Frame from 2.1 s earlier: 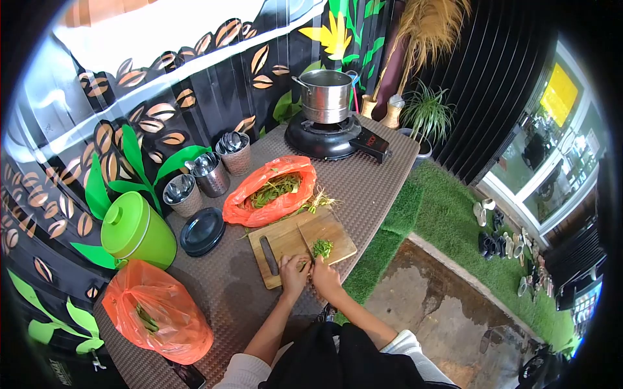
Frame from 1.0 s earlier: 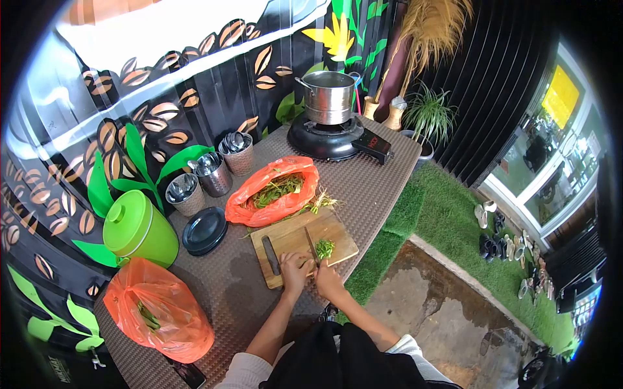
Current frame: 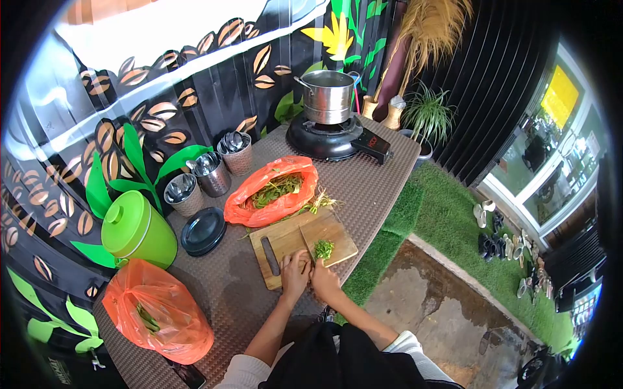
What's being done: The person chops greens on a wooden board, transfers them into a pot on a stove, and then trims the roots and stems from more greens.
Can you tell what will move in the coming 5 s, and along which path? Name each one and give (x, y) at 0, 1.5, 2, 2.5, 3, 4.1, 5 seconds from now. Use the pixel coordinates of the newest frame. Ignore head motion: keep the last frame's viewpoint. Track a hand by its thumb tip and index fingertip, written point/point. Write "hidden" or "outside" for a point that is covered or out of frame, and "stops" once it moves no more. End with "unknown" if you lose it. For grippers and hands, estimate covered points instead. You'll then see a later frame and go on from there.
small bunch of green stalks: (304, 266) (305, 267) (304, 265) hidden hidden (310, 253) (301, 263)
left hand: (308, 261)/(305, 250) (309, 260)/(305, 253) (310, 259)/(307, 255) (294, 215)/(294, 211) (287, 217)/(286, 217) (304, 251)/(306, 243) (305, 260)/(304, 257)

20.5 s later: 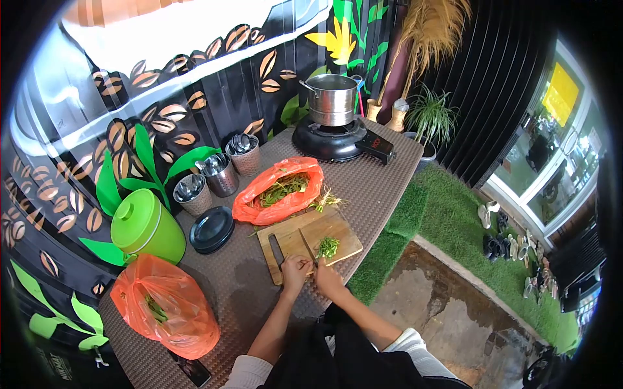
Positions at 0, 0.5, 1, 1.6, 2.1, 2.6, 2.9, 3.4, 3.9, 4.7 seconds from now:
kitchen knife: (310, 250) (307, 250) (306, 248) (313, 246) (312, 249) (308, 245) (308, 247) (309, 245) (327, 244) (346, 239)
left hand: (310, 261)/(307, 259) (308, 261)/(306, 258) (307, 262)/(305, 259) (306, 262)/(305, 259) (310, 260)/(306, 257) (309, 261)/(307, 259) (309, 261)/(307, 258) (309, 261)/(307, 259) (314, 243)/(313, 240) (328, 258)/(325, 233)
right hand: (314, 265)/(322, 262) (314, 267)/(321, 265) (313, 265)/(320, 262) (319, 264)/(327, 261) (314, 267)/(323, 266) (313, 261)/(321, 260) (311, 265)/(321, 263) (313, 263)/(322, 261) (330, 258)/(338, 256) (349, 248)/(354, 251)

